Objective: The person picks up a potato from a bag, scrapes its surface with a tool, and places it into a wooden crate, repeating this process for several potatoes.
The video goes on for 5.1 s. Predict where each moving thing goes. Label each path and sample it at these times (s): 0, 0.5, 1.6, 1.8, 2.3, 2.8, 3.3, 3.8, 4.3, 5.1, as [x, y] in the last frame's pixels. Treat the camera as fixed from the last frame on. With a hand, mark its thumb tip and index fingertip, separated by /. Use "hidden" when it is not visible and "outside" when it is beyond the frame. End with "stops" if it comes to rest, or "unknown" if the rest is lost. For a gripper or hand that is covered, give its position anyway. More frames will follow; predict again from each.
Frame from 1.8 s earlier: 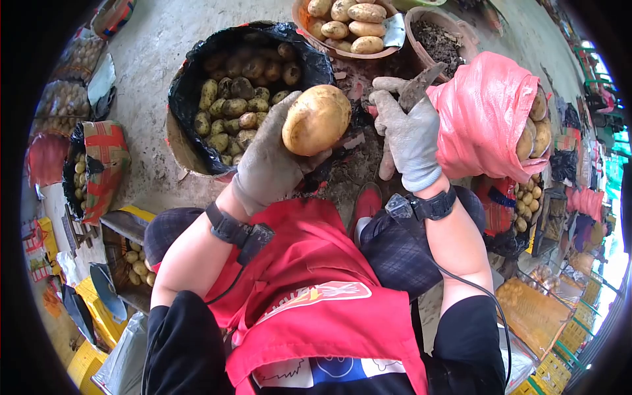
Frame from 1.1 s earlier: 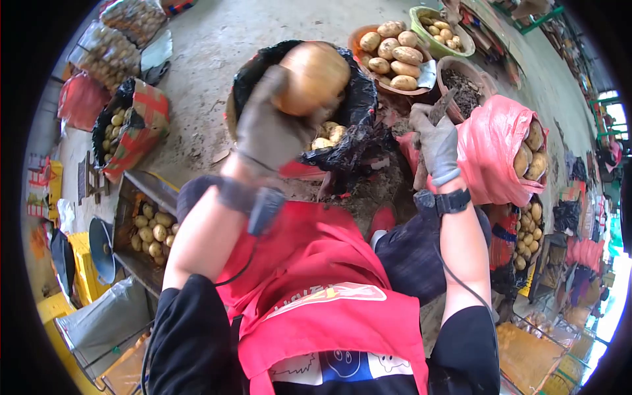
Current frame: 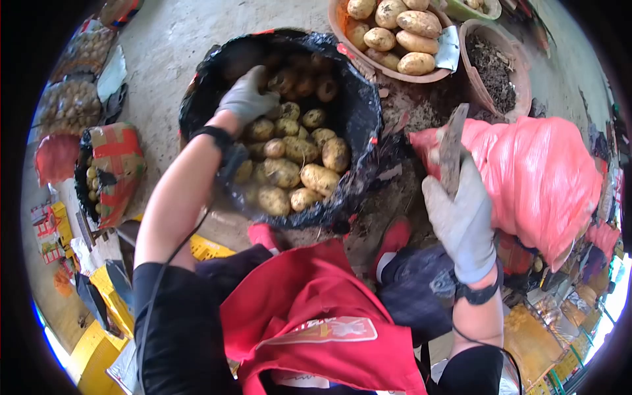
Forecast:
wooden-handled scraping knife: [451, 153] [411, 160] [391, 253] [403, 244] [428, 234] [410, 281] [400, 237] [384, 257] [379, 259] [400, 265]
dirt-patched yellow potato: hidden [292, 78] [368, 236] [362, 241] [360, 236] [364, 262] [358, 239] [353, 219] [360, 235] [355, 277]
left hand: [277, 94]/[261, 69] [287, 78]/[301, 68] [371, 272]/[365, 196] [367, 269]/[364, 205] [360, 246]/[369, 211] [377, 309]/[378, 219] [367, 269]/[366, 199] [361, 245]/[353, 187] [358, 245]/[368, 207] [335, 268]/[366, 232]
right hand: [435, 180]/[443, 137] [423, 185]/[416, 159] [390, 272]/[398, 267] [411, 270]/[416, 264] [418, 272]/[404, 258] [387, 303]/[372, 247] [403, 258]/[405, 253] [384, 275]/[400, 269] [386, 273]/[401, 269] [373, 307]/[365, 258]

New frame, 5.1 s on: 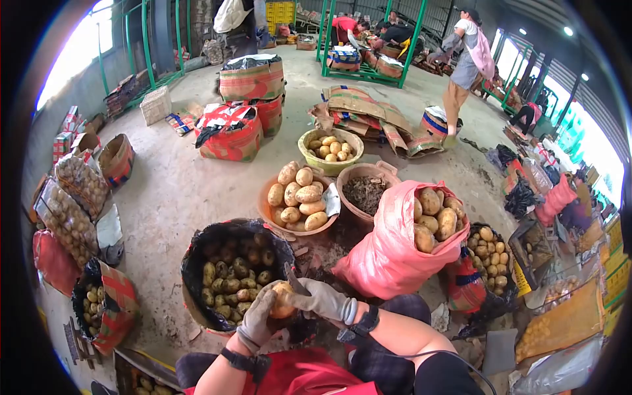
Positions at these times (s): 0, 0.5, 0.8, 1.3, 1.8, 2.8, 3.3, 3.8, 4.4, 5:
wooden-handled scraping knife: [296, 283] [309, 281] [307, 283] [292, 277] [295, 281] [317, 274] [311, 277] hidden hidden [300, 280]
dirt-patched yellow potato: [282, 300] [272, 290] [269, 288] [275, 291] [277, 290] [296, 285] [283, 285] [275, 286] [283, 285] [230, 289]
left hand: [269, 292]/[284, 285] [270, 296]/[274, 283] [265, 289]/[271, 278] [270, 291]/[280, 282] [257, 278]/[281, 280] [293, 303]/[281, 273] [270, 290]/[276, 269] [285, 298]/[277, 274] [264, 280]/[276, 270] [207, 283]/[229, 276]
right hand: [287, 298]/[286, 294] [312, 272]/[302, 278] [309, 275]/[302, 280] [297, 287]/[302, 288] [298, 291]/[305, 294] [304, 288]/[296, 281] [298, 292]/[292, 275] [313, 272]/[304, 280] [294, 314]/[303, 313] [305, 279]/[306, 284]

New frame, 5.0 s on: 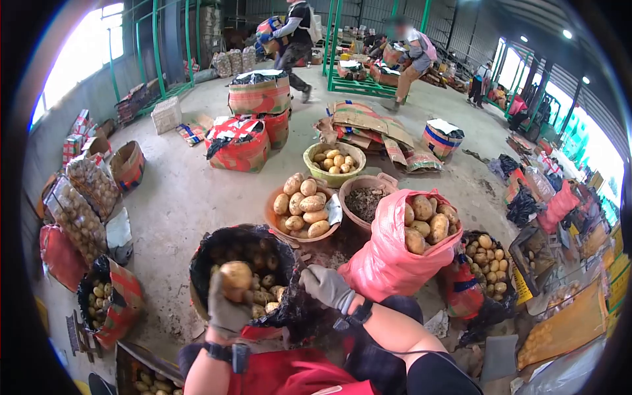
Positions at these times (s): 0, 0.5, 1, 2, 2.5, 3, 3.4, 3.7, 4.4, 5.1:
wooden-handled scraping knife: [299, 276] [314, 276] [315, 258] [323, 236] [315, 245] [318, 247] [298, 253] [281, 275] [277, 269] [282, 275]
oval yellow potato: hidden hidden hidden hidden hidden hidden [255, 270] [262, 289] [265, 281] [270, 282]
left hand: [215, 273]/[235, 269] outside/[175, 387] [138, 353]/[131, 339] [276, 264]/[268, 252] [279, 274]/[273, 255] [278, 271]/[271, 259] [243, 258]/[263, 264] [244, 278]/[267, 279] [248, 272]/[272, 277] [251, 274]/[278, 276]
right hand: [303, 274]/[305, 280] [312, 281]/[315, 289] [316, 264]/[312, 276] [322, 241]/[320, 248] [314, 252]/[313, 256] [315, 253]/[313, 261] [303, 260]/[303, 270] [287, 284]/[290, 286] [279, 280]/[286, 284] [283, 282]/[292, 287]

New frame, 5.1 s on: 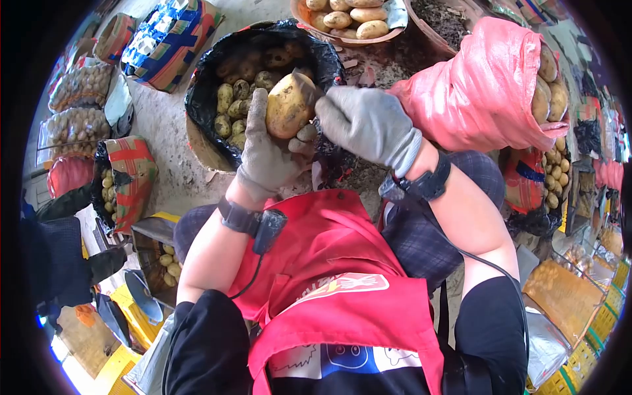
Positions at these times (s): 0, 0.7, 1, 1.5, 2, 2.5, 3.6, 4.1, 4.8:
wooden-handled scraping knife: [314, 92] [301, 122] [296, 140] [301, 138] [307, 107] [306, 116] [341, 90] [359, 77] [373, 103]
oval yellow potato: [290, 106] [291, 108] [292, 102] [283, 105] [282, 100] [279, 113] [298, 104] [190, 125] hidden
left hand: [255, 94]/[306, 93] [259, 97]/[303, 93] [261, 87]/[303, 87] [256, 93]/[293, 87] [254, 91]/[296, 81] [250, 106]/[299, 95] [290, 113]/[300, 91] [152, 130]/[199, 105] [163, 277]/[170, 266]
right hand: [316, 108]/[332, 115] [312, 130]/[331, 132] [310, 146]/[329, 144] [314, 147]/[330, 146] [319, 119]/[335, 120] [310, 136]/[323, 136] [325, 142]/[341, 140] [359, 97]/[364, 124] [367, 122]/[380, 128]

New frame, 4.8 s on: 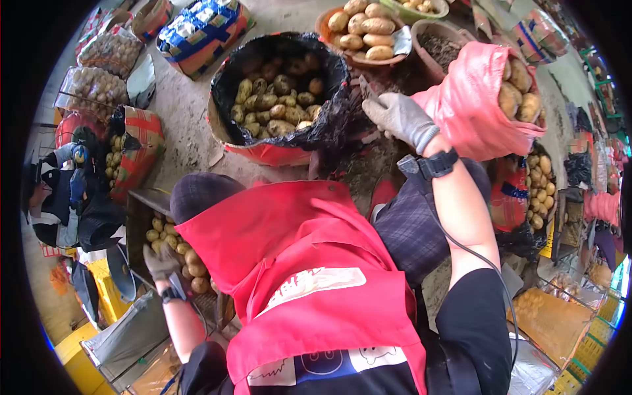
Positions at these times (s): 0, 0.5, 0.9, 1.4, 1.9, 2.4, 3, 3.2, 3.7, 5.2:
wooden-handled scraping knife: [369, 94] [365, 80] [376, 76] [358, 73] [358, 99] [356, 78] [363, 86] [348, 72] [363, 90] [378, 136]
small golden potato: hidden hidden hidden [310, 64] [328, 96] [323, 84] [319, 89] [317, 85] [323, 83] hidden
left hand: [147, 242]/[157, 235] [284, 69]/[279, 69] [319, 90]/[313, 79] [306, 69]/[318, 56] [320, 110]/[318, 78] [316, 101]/[327, 88] [322, 104]/[316, 73] [321, 103]/[313, 71] [326, 105]/[315, 68] [239, 192]/[238, 188]
right hand: [363, 105]/[374, 117] [362, 85]/[372, 89] [370, 80]/[376, 77] [363, 81]/[370, 87] [335, 92]/[335, 100] [335, 88]/[326, 68] [339, 81]/[336, 80] [347, 78]/[347, 89] [342, 74]/[339, 84] [361, 91]/[360, 101]

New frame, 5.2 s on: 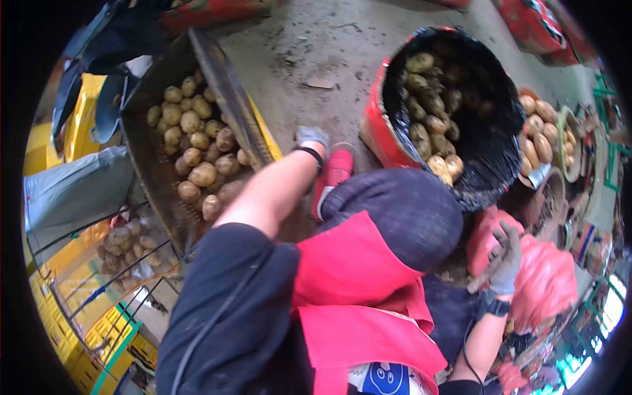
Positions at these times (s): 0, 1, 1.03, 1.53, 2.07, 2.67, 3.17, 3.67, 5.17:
wooden-handled scraping knife: [489, 265] [538, 274] [539, 277] [539, 259] [544, 271] [500, 278] [519, 301] [556, 288] [530, 286]
small golden potato: hidden [549, 278] [546, 280] [537, 241] [547, 245] hidden hidden hidden hidden
left hand: [319, 145]/[318, 137] [529, 309]/[567, 246] [528, 307]/[565, 250] [532, 256]/[533, 237] [556, 240]/[544, 244] [192, 135]/[197, 115] [206, 153]/[204, 128] [505, 81]/[493, 67] [529, 268]/[540, 235]
right hand: [517, 231]/[504, 223] [528, 289]/[522, 276] [531, 292]/[525, 279] [532, 269]/[528, 267] [544, 274]/[532, 273] [523, 264]/[508, 265] [541, 286]/[532, 284] [577, 275]/[569, 257] [543, 277]/[533, 258]

